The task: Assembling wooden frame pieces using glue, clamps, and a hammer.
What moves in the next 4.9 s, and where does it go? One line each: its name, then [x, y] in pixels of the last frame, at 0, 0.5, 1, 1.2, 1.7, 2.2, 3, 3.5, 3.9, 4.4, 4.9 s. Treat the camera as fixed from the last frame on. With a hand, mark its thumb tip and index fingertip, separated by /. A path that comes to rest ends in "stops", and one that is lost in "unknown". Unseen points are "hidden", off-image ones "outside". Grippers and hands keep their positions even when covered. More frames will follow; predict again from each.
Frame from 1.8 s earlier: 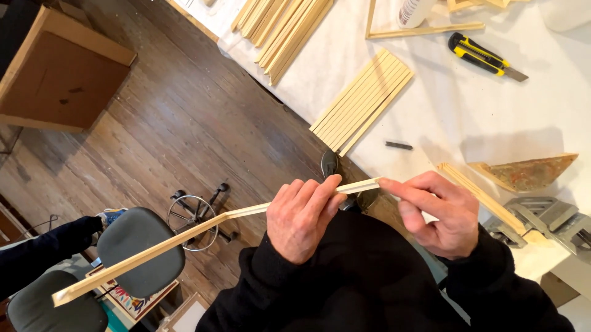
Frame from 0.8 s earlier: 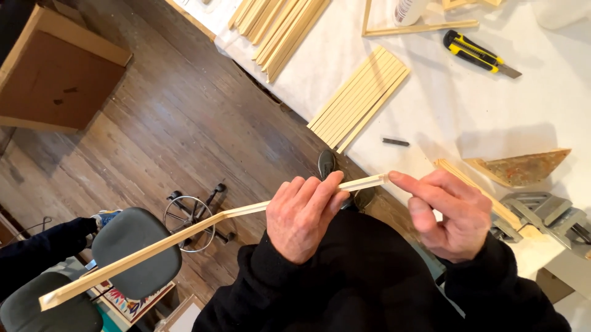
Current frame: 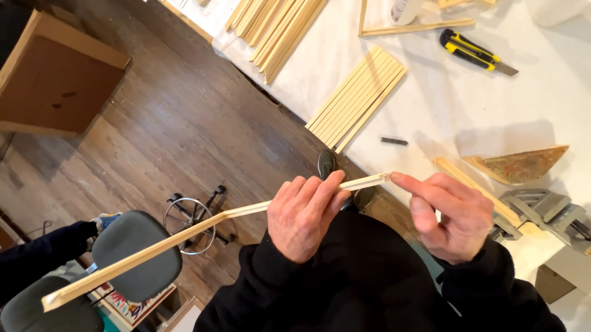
L-shaped wooden frame half: [222, 216] [221, 217] [224, 212] [222, 207] [267, 197] [290, 183] [270, 190] [268, 190] stops
left hand: [347, 190]/[339, 169] [347, 190]/[340, 170] [347, 191]/[340, 170] [341, 193]/[335, 168] [110, 270]/[188, 239] [189, 228]/[170, 191] [350, 201]/[395, 176] [348, 201]/[394, 175] stops
right hand: [413, 192]/[395, 172] [421, 191]/[401, 173] [419, 197]/[400, 176] [463, 174]/[445, 154] [352, 145]/[353, 97] [370, 175]/[410, 114] [449, 208]/[447, 189] [455, 198]/[452, 179] [464, 205]/[459, 188] [455, 205]/[448, 185] [447, 212]/[441, 193]

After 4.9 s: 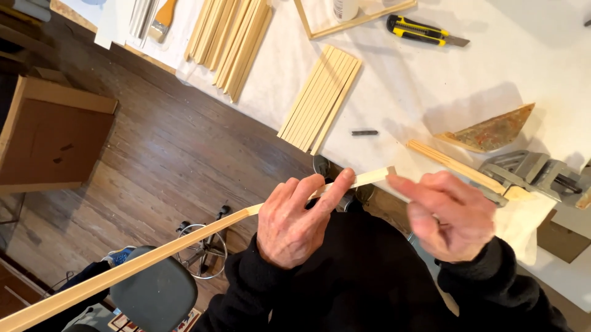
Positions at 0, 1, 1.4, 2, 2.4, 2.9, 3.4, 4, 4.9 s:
L-shaped wooden frame half: [247, 212] [248, 212] [355, 134] outside outside outside stops
L-shaped wooden frame half: [311, 36] [311, 36] [311, 36] [311, 36] [311, 36] [311, 36] [364, 43] [363, 67] [225, 207]
left hand: [321, 205]/[350, 169] [324, 208]/[353, 173] [393, 204]/[420, 197] [462, 207]/[500, 202] [330, 118]/[303, 83] [342, 43]/[320, 41] [361, 46]/[370, 36] [365, 72]/[379, 56] [334, 203]/[367, 177]
right hand: [415, 194]/[402, 178] [426, 186]/[412, 170] [413, 167]/[408, 121] [563, 166]/outside [583, 143]/outside unknown

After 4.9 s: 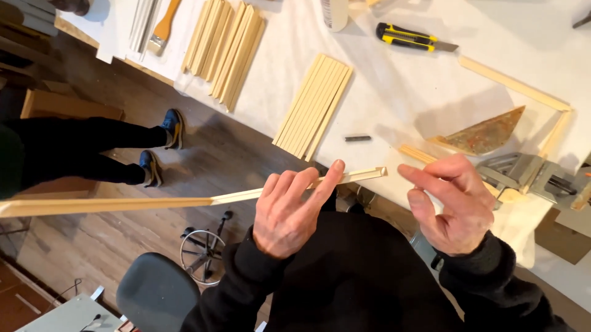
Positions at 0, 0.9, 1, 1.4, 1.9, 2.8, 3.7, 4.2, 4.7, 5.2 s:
L-shaped wooden frame half: [211, 201] [200, 202] [200, 202] [200, 203] [201, 203] [203, 204] [212, 202] [293, 199] [293, 178] [261, 198]
left hand: [312, 191]/[337, 162] [308, 200]/[337, 168] [309, 200]/[336, 167] [312, 201]/[339, 169] [316, 199]/[342, 172] [318, 199]/[344, 171] [324, 202]/[354, 175] [149, 191]/[165, 166] [177, 185]/[163, 169] [338, 195]/[369, 171]
right hand: [406, 186]/[413, 164] [401, 186]/[392, 172] [403, 186]/[396, 169] [407, 186]/[397, 171] [413, 190]/[404, 175] [422, 198]/[412, 189] [426, 200]/[414, 184] [429, 153]/[443, 107] [396, 170]/[440, 115] [400, 200]/[440, 152]

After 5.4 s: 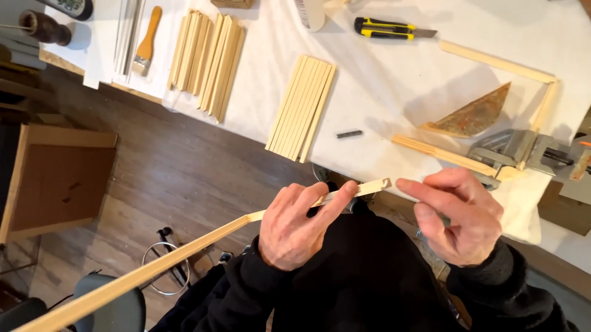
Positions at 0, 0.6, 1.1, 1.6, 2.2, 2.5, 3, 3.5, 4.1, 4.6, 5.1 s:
L-shaped wooden frame half: [249, 218] [248, 217] [249, 216] [248, 215] [250, 215] [253, 216] [254, 216] [253, 218] [254, 216] [358, 177] [428, 90]
left hand: [325, 207]/[352, 181] [324, 207]/[349, 183] [323, 209]/[350, 184] [330, 204]/[352, 183] [331, 206]/[358, 182] [336, 205]/[359, 182] [337, 207]/[362, 184] [339, 210]/[364, 184] [333, 211]/[361, 184] [332, 171]/[336, 133] outside
right hand: [421, 195]/[413, 177] [416, 196]/[401, 180] [415, 197]/[407, 179] [416, 202]/[407, 185] [416, 202]/[408, 184] [435, 205]/[423, 185] [444, 203]/[432, 184] [424, 206]/[414, 187] [474, 189]/[457, 171] [432, 223]/[431, 202] [417, 201]/[408, 191]

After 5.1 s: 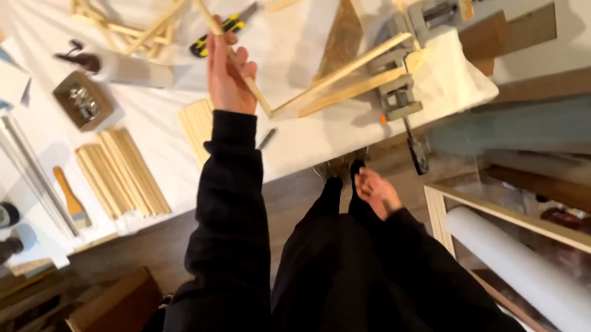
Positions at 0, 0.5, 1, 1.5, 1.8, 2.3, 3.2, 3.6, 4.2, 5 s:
L-shaped wooden frame half: [272, 113] [277, 122] [313, 116] [311, 121] [300, 121] [318, 107] stops
left hand: [217, 39]/[215, 18] [230, 45]/[230, 25] [284, 46]/[287, 32] [286, 57]/[290, 49] [277, 58]/[275, 49] [278, 74]/[277, 53] [290, 255]/[304, 151] [457, 287]/[479, 142] outside [393, 82]/[390, 78]
right hand: [372, 177]/[361, 173] [387, 141]/[378, 131] [405, 150]/[392, 138] [388, 184]/[376, 185] [373, 187]/[365, 186] [394, 172]/[366, 162] outside/[351, 211] outside/[534, 236] outside [510, 9]/outside

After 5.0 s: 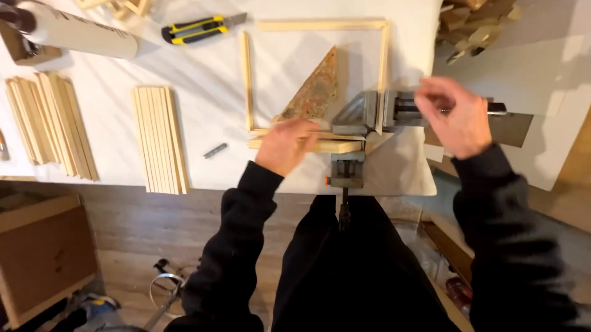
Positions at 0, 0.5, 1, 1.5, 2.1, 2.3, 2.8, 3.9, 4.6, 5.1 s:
L-shaped wooden frame half: [384, 25] [384, 25] [384, 25] [384, 25] [372, 21] [373, 19] [368, 46] stops
L-shaped wooden frame half: [251, 131] [250, 140] [254, 127] [254, 127] [254, 127] [254, 127] [254, 127] [234, 131] [236, 127] [242, 122]
paint-stained triangular set square: [314, 92] [314, 92] [312, 90] [348, 102] [352, 103] [353, 109] [344, 118] [332, 121] [336, 114] [350, 105]
left hand: [310, 128]/[310, 124] [320, 161]/[319, 137] [297, 98]/[301, 78] [334, 105]/[339, 76] [340, 104]/[347, 78] [340, 108]/[348, 84] [319, 136]/[313, 100] [274, 154]/[286, 130] [308, 155]/[330, 142] [327, 157]/[337, 143]
right hand: [420, 100]/[426, 80] [383, 72]/[395, 48] [384, 71]/[392, 45] [376, 63]/[382, 38] [377, 62]/[382, 37] [379, 63]/[384, 37] [365, 106]/[358, 79] [338, 135]/[321, 114] [339, 130]/[327, 105] [331, 217]/[346, 202]

